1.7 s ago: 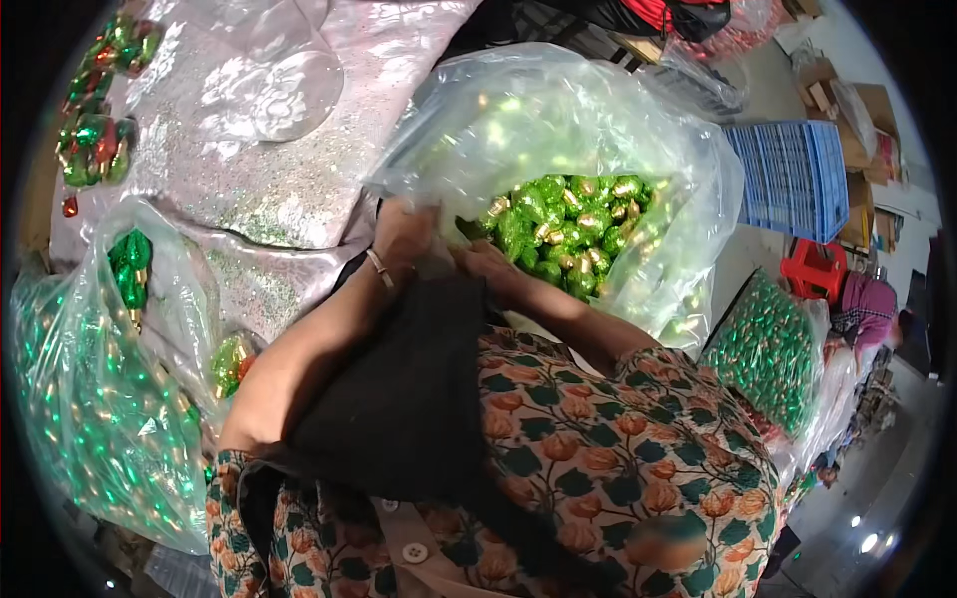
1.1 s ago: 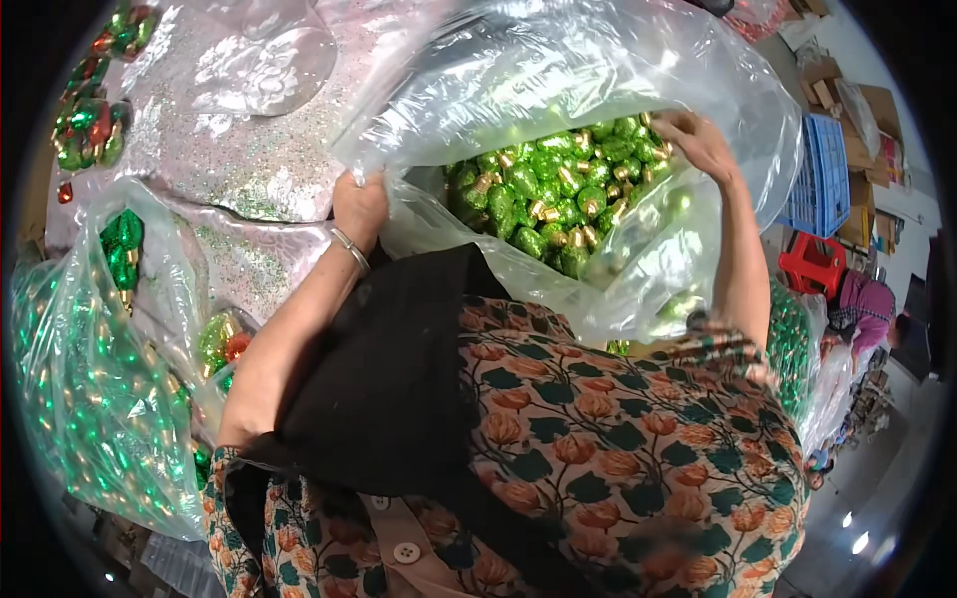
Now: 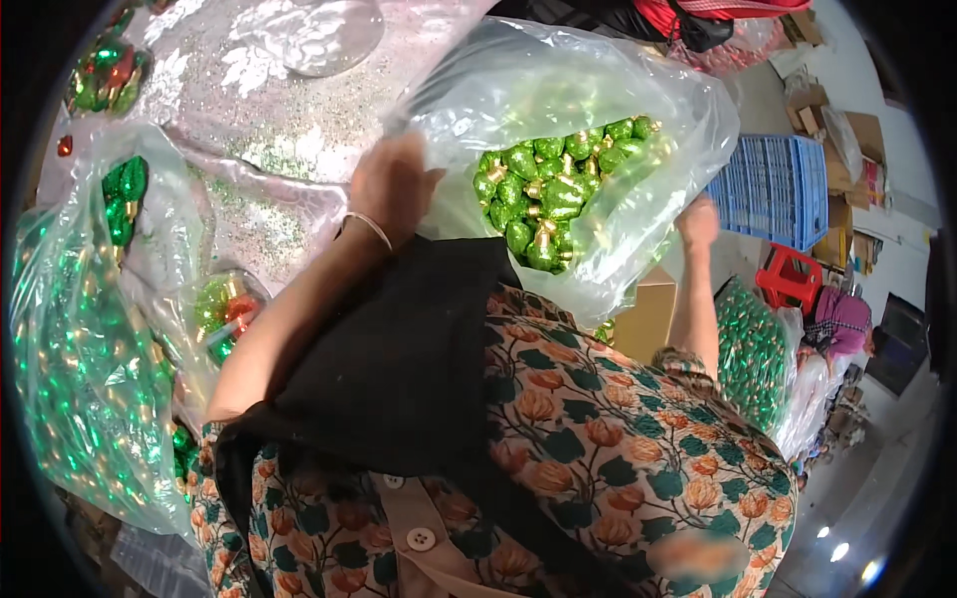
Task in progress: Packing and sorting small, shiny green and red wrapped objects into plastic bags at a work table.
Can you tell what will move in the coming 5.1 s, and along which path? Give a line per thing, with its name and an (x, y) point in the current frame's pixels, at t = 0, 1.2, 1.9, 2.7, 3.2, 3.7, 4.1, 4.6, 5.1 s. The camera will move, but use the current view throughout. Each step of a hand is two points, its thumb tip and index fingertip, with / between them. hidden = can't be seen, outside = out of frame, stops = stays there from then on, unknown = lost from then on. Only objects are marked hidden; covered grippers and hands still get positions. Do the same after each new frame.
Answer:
clear bag of lime-green ornaments: (568, 172) (259, 468) stops
lime-green glitter bulb ornament: hidden (449, 102) (156, 124) (182, 334) (173, 283) hidden hidden hidden (107, 246)
dark green glitter bulb ornament: hidden hidden hidden (155, 360) (182, 337) (188, 320) (147, 364) (149, 328) (170, 318)
red glitter bulb ornament: hidden hidden hidden (173, 376) (200, 339) hidden hidden hidden hidden
left hand: (435, 172)/(418, 148) (233, 518)/(225, 506) (365, 473)/(351, 479) (197, 383)/(160, 367) (203, 352)/(191, 351) (196, 333)/(186, 335) (181, 350)/(181, 341) (177, 344)/(172, 338) (173, 340)/(165, 317)
right hand: (680, 193)/(683, 187) (402, 90)/(406, 77) (140, 154)/(133, 138) (153, 370)/(140, 335) (167, 342)/(154, 313) (162, 319)/(149, 312) (151, 351)/(137, 354) (130, 317)/(127, 318) (157, 314)/(153, 292)

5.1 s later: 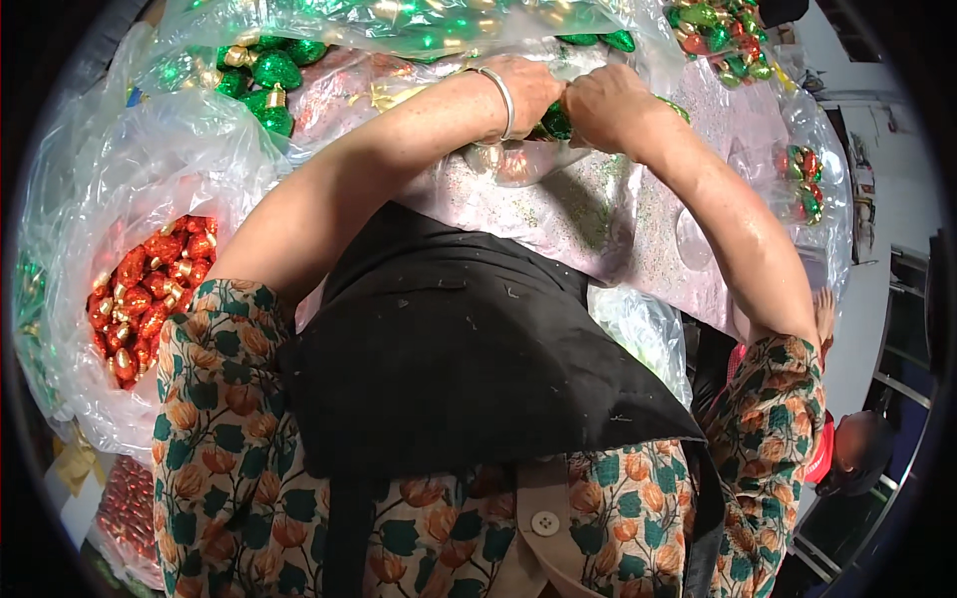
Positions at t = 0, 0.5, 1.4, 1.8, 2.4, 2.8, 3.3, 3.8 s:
lime-green glitter bulb ornament: (673, 114) (639, 120) (567, 139) (578, 155) (544, 151) (535, 174) (526, 171) (543, 174)
dark green glitter bulb ornament: (555, 121) (575, 123) (527, 122) hidden hidden hidden hidden hidden
red glitter bulb ornament: hidden hidden (500, 127) (492, 129) (479, 131) hidden hidden hidden
left hand: (523, 111)/(537, 103) (551, 133)/(568, 117) (507, 103)/(530, 98) (528, 109)/(539, 107) (522, 110)/(531, 104) (530, 134)/(532, 124) (541, 131)/(544, 123) (529, 155)/(534, 134)
right hand: (576, 116)/(584, 112) (595, 169)/(607, 166) (551, 138)/(552, 108) (550, 140)/(566, 122) (551, 155)/(533, 122) (512, 144)/(520, 131) (527, 179)/(539, 161) (559, 175)/(558, 157)

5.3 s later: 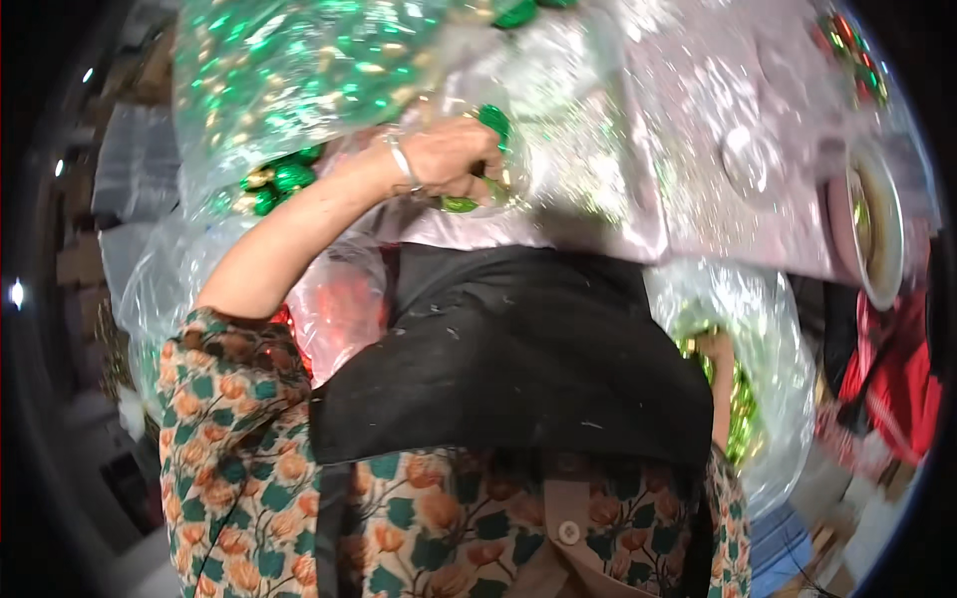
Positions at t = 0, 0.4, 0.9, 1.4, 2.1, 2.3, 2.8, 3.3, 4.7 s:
clear bag of dark green ornaments: (307, 82) (307, 82) (329, 96) (331, 91) (295, 105) stops
lime-green glitter bulb ornament: hidden (709, 258) (564, 23) (497, 40) (612, 62) (613, 78) (612, 126) (603, 135) (537, 150)
dark green glitter bulb ornament: hidden hidden hidden hidden hidden (550, 56) (554, 85) (549, 85) (432, 118)
red glitter bulb ornament: hidden hidden hidden hidden hidden hidden (229, 368) (433, 143) (477, 186)
left hand: (505, 193)/(504, 171) (441, 162)/(440, 127) (359, 127)/(352, 121) (277, 43)/(276, 48) (257, 360)/(250, 368) (270, 363)/(254, 364) (240, 356)/(224, 363) (442, 166)/(430, 107) (451, 217)/(461, 183)
right hand: (707, 350)/(716, 349) (684, 233)/(694, 228) (514, 18)/outside (495, 47)/(511, 25) (562, 54)/(562, 34) (565, 69)/(559, 36) (541, 98)/(573, 82) (538, 101)/(571, 82) (434, 133)/(440, 75)

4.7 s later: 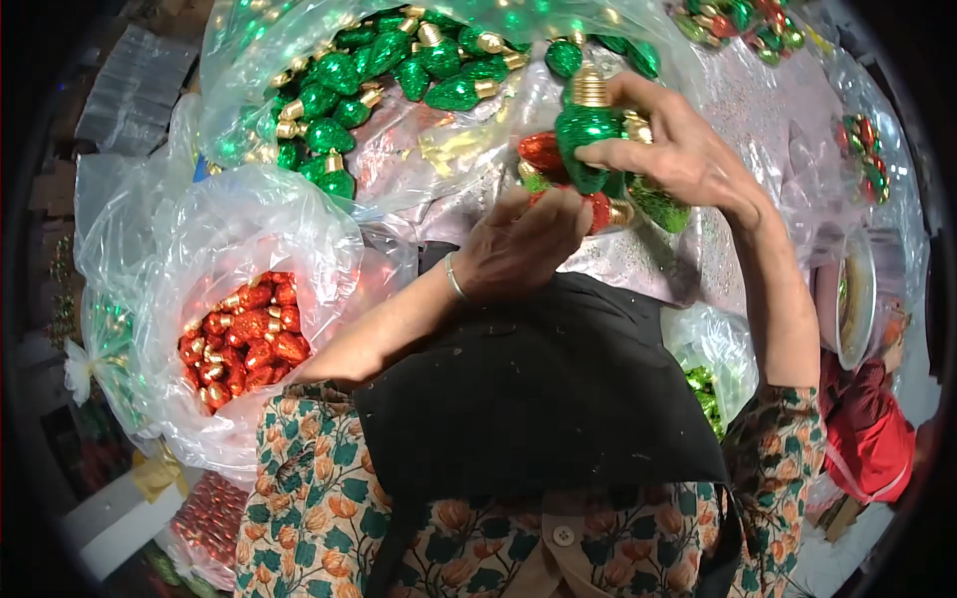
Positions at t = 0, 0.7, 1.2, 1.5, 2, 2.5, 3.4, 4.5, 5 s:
clear round plastic tub: (576, 187) (576, 187) (576, 187) (576, 187) (593, 185) (723, 141) (776, 66) stops
clear round plastic tub: (802, 255) (802, 255) (802, 255) (802, 255) (802, 255) (802, 255) (766, 225) (627, 219) (627, 219)
lime-green glitter bulb ornament: (658, 200) (686, 204) (643, 172) (640, 182) (618, 156) (769, 125) hidden hidden hidden
dark green glitter bulb ornament: (588, 138) (550, 148) (556, 144) (559, 141) (564, 137) (732, 89) hidden hidden hidden
red glitter bulb ornament: (592, 212) (597, 198) (609, 196) (606, 199) (592, 199) (740, 130) hidden hidden hidden
dark green glitter bulb ornament: hidden hidden hidden hidden hidden hidden hidden (452, 91) (460, 60)
left hand: (553, 232)/(582, 205) (570, 234)/(593, 199) (607, 214)/(602, 149) (613, 229)/(617, 153) (601, 226)/(621, 158) (516, 216)/(521, 162) (295, 316)/(293, 302) (327, 144)/(317, 128) (464, 90)/(466, 78)
right hand: (597, 155)/(599, 100) (584, 148)/(535, 94) (539, 88)/(540, 44) (539, 83)/(535, 29) (619, 220)/(634, 200) (752, 179)/(769, 175) (781, 220)/(792, 218) (685, 372)/(683, 380) (685, 333)/(679, 330)

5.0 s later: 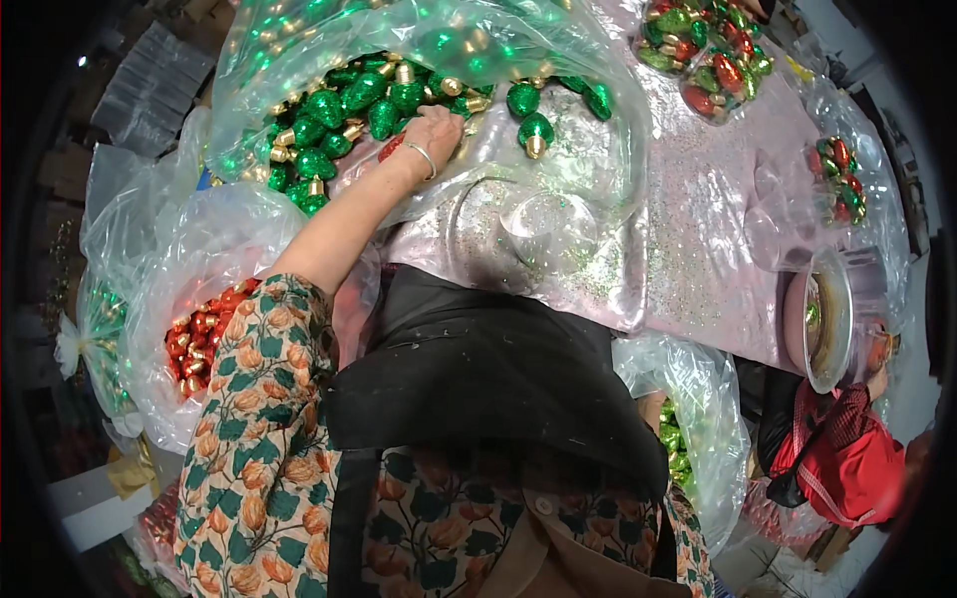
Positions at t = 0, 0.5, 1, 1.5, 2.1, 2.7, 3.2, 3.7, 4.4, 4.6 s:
red glitter bulb ornament: (393, 148) (448, 140) (573, 213) (522, 242) stops
dark green glitter bulb ornament: (437, 105) (451, 61) (588, 217) (544, 239) (541, 245) (545, 262) (492, 241) stops
lime-green glitter bulb ornament: hidden (718, 355) (632, 188) (601, 197) (583, 217) (570, 239) (524, 209) stops
lime-green glitter bulb ornament: hidden hidden hidden hidden hidden hidden hidden hidden (659, 342) (639, 178)
left hand: (439, 132)/(442, 121) (447, 76)/(419, 41) (583, 233)/(598, 209) (524, 257)/(526, 245) (521, 268)/(521, 260) (511, 283)/(518, 283) (446, 232)/(458, 220) (328, 126)/(327, 105) (279, 325)/(265, 313) (284, 329)/(269, 311)
right hand: (658, 372)/(653, 369) (706, 354)/(725, 348) (623, 207)/(640, 161) (612, 213)/(623, 167) (599, 240)/(591, 198) (587, 258)/(589, 237) (705, 372)/(699, 376) (670, 436)/(673, 441) (663, 304)/(662, 307) (599, 117)/(621, 145)

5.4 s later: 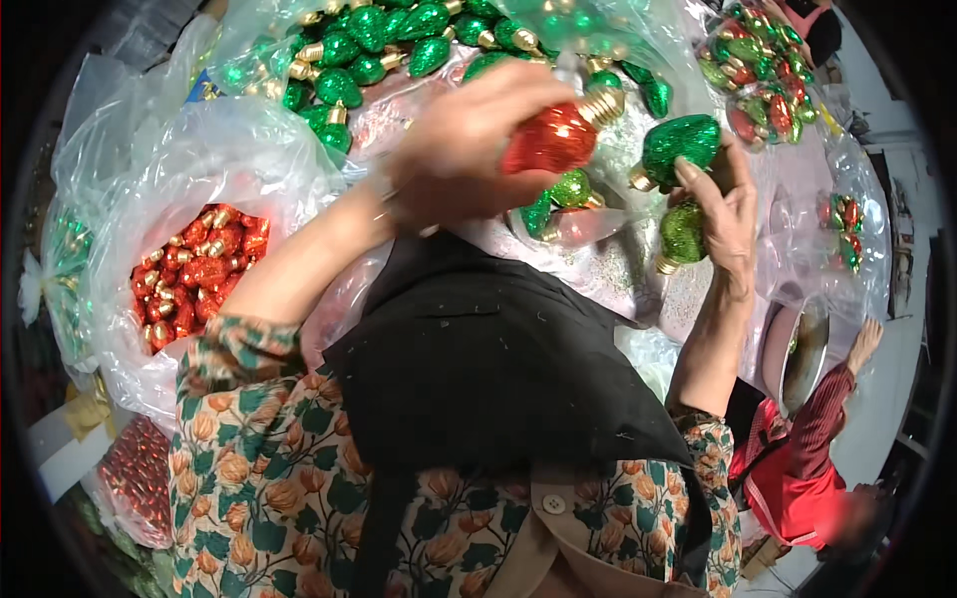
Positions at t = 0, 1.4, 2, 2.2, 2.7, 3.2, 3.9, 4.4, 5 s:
lime-green glitter bulb ornament: (682, 233) (665, 250) (692, 212) (667, 183) (672, 154) (594, 196) (585, 182) (574, 188) (540, 214)
red glitter bulb ornament: (553, 139) (556, 194) hidden hidden hidden hidden (528, 169) (534, 171) (541, 174)
dark green glitter bulb ornament: (677, 149) (596, 181) (595, 175) (598, 188) (591, 178) stops
left hand: (546, 166)/(575, 94) (535, 186)/(541, 173) (560, 179)/(569, 161) (583, 183)/(594, 165) (547, 171)/(577, 165) (561, 175)/(579, 164) (563, 153)/(579, 152) (569, 194)/(585, 168) (518, 187)/(590, 175)
right hand: (680, 163)/(689, 131) (611, 197)/(622, 168) (631, 133)/(636, 130) (683, 90)/(667, 104) (715, 91)/(687, 102) (616, 174)/(610, 181) (617, 170)/(629, 163) (606, 210)/(605, 207) (658, 416)/(665, 426)

